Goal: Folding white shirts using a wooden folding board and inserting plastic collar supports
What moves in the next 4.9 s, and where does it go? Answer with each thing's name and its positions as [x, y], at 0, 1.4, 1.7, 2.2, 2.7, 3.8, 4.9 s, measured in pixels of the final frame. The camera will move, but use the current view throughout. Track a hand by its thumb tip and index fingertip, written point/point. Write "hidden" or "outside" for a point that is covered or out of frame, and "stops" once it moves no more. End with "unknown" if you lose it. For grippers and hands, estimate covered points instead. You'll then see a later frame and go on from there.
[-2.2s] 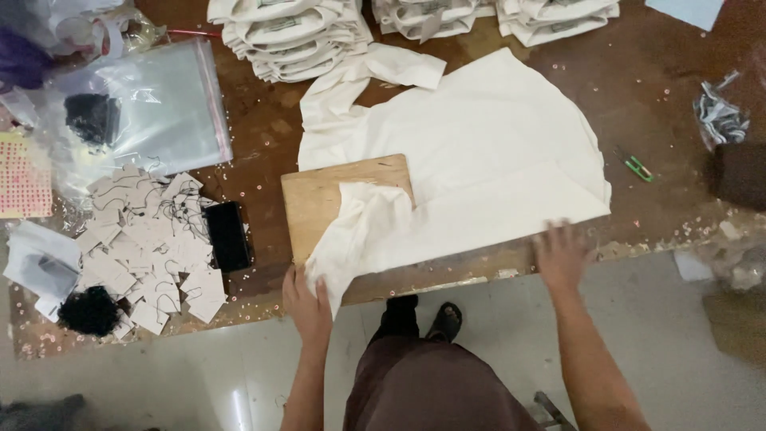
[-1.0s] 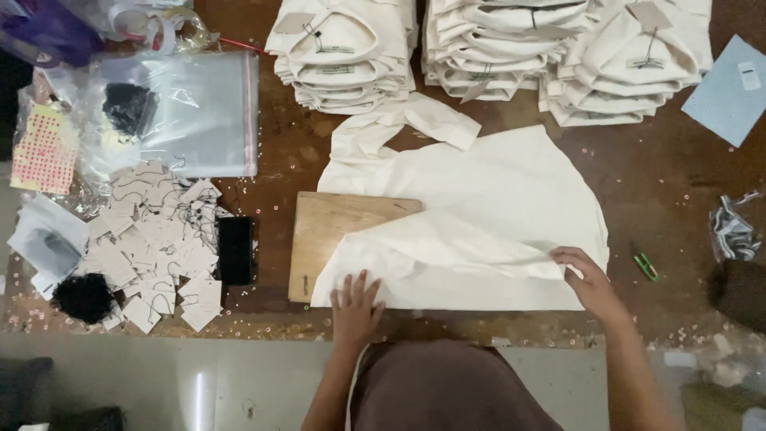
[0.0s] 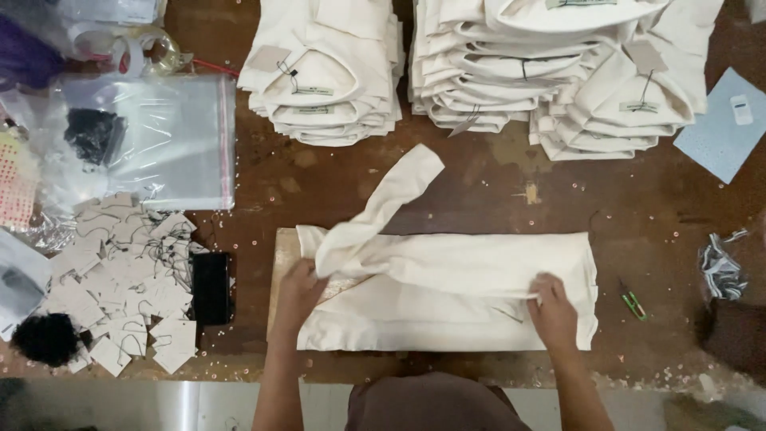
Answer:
white long-sleeved shirt: [445, 287] [433, 296] [433, 297] [424, 291] [422, 287] [370, 287] [349, 317]
wooden folding board: [290, 269] [290, 269] [290, 269] [290, 269] [290, 269] [290, 269] [425, 336]
left hand: [327, 275]/[318, 268] [319, 333]/[309, 307] [355, 325]/[340, 306] [538, 332]/[526, 303] [578, 355]/[577, 327] [414, 346]/[417, 331] [352, 420]/[356, 430]
right hand: [531, 297]/[533, 293] [359, 259]/[363, 236] [353, 276]/[354, 250] [571, 278]/[575, 253] [553, 261]/[556, 241] [405, 306]/[399, 296] [360, 304]/[335, 273]

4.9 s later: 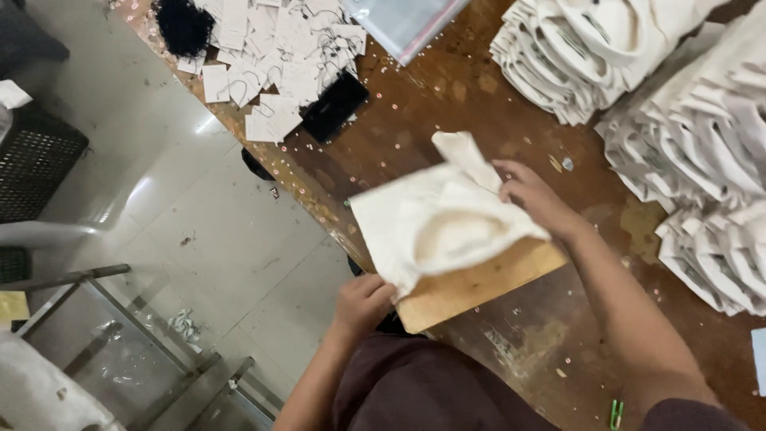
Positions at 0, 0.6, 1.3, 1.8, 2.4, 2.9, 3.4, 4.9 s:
white long-sleeved shirt: [440, 218] [441, 230] [445, 219] [417, 153] [429, 159] stops
wooden folding board: [479, 285] [472, 281] [596, 310] stops
beige hang tag with black string: hidden hidden hidden hidden [291, 45] [417, 139] [498, 263] [434, 284]
left hand: [395, 287]/[389, 297] [428, 297]/[411, 285] [421, 270]/[415, 277] [320, 124]/[312, 129] [294, 54]/[287, 68] [422, 149]/[412, 157] [429, 236]/[435, 223] [441, 222]/[441, 220]
right hand: [503, 204]/[490, 170] [489, 305]/[486, 301] [574, 325]/[598, 323] [384, 190]/[401, 170] [400, 189]/[414, 169] [411, 185]/[449, 151] [542, 260]/[537, 270] [435, 242]/[441, 226]

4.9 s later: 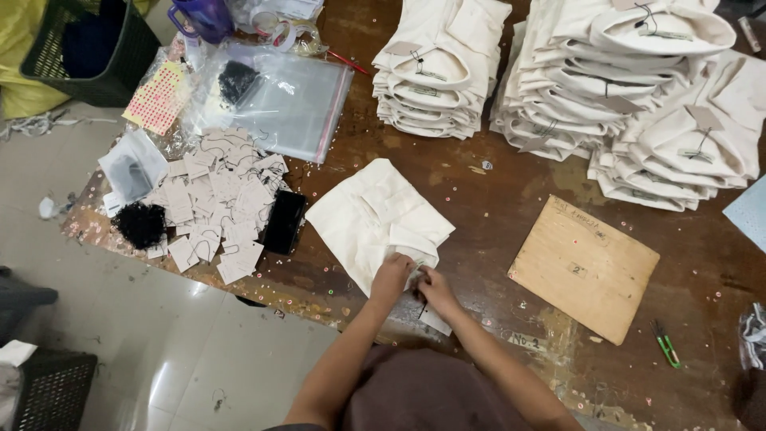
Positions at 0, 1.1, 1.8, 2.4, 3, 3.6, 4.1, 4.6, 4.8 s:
white long-sleeved shirt: [379, 224] [383, 225] [382, 223] [382, 223] [372, 224] [445, 43] [444, 50] stops
beige hang tag with black string: [436, 320] hidden [425, 287] [427, 289] [375, 252] [386, 10] [415, 18] stops
left hand: [410, 266]/[409, 265] [412, 264]/[411, 246] [418, 274]/[420, 247] [380, 272]/[365, 259] [368, 253]/[348, 265] [388, 25]/[380, 16] [385, 67]/[390, 53] outside outside
right hand: [416, 285]/[415, 269] [449, 298]/[446, 289] [426, 276]/[421, 276] [425, 299]/[434, 287] [396, 199]/[410, 181] outside [478, 135]/[488, 119] outside outside

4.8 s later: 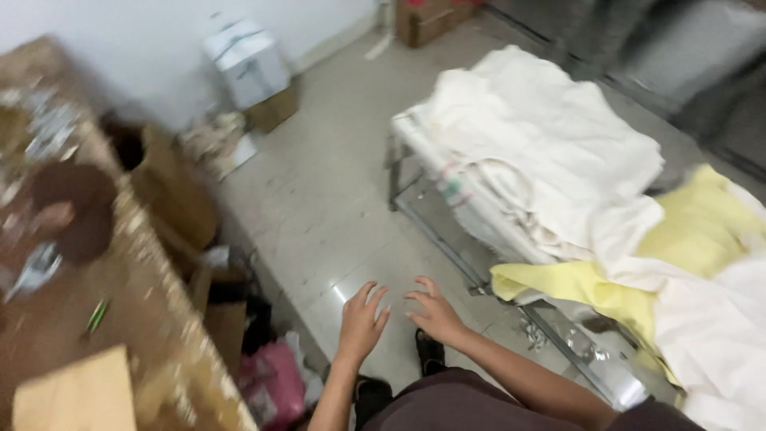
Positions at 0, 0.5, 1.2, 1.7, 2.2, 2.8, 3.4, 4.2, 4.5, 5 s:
white long-sleeved shirt: [545, 144] [545, 144] [552, 109] [413, 179] [339, 335] [161, 407] outside outside outside outside
left hand: [388, 307]/[387, 288] [460, 150]/[470, 140] [466, 69]/[467, 82] [301, 210]/[296, 216] [307, 429]/outside outside outside outside outside outside
right hand: [407, 313]/[405, 299] [543, 228]/[551, 210] [577, 178]/[576, 174] [454, 292]/[453, 291] [468, 237]/[467, 232] outside outside outside outside outside

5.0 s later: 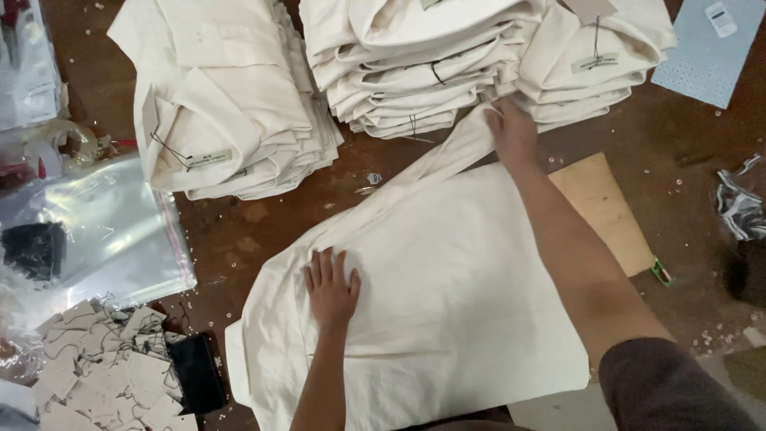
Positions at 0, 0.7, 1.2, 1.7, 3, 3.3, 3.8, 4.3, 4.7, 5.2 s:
wooden folding board: [598, 215] [598, 215] [587, 226] hidden [281, 355] stops
white long-sleeved shirt: [419, 299] [411, 289] [424, 299] [424, 299] [424, 299] [424, 299] [431, 336] [403, 294] [406, 286] [413, 296]
left hand: [353, 271]/[343, 253] [348, 246]/[333, 224] [311, 337]/[290, 320] [287, 385]/[266, 362] outside outside outside [246, 425]/[224, 391] outside outside
right hand: [489, 110]/[493, 108] [462, 246]/[469, 219] [594, 220]/[630, 221] unknown

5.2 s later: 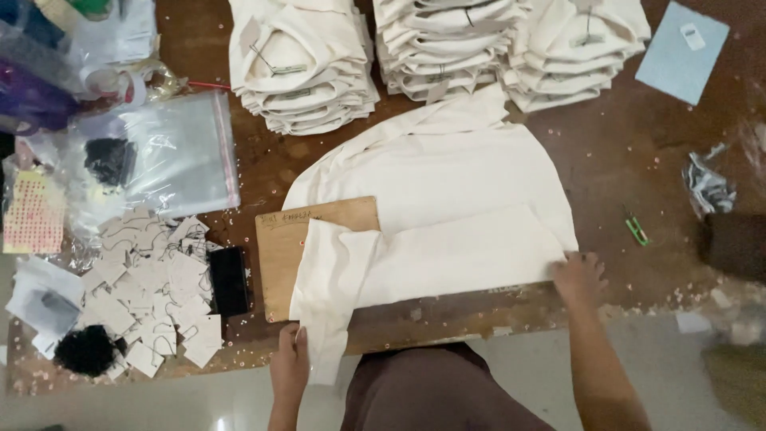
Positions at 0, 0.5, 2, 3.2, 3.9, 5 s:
white long-sleeved shirt: [431, 215] [431, 224] [433, 244] [429, 247] [433, 247] [426, 246]
left hand: [304, 332]/[301, 327] [365, 270]/[356, 257] [317, 251]/[315, 244] [312, 276]/[328, 268] [294, 214]/[293, 214] [563, 292]/[565, 259]
right hand: [549, 263]/[562, 255] [374, 146]/[369, 131] [506, 183]/[508, 169] [345, 176]/[349, 155] [407, 210]/[415, 191] [558, 195]/[563, 174]

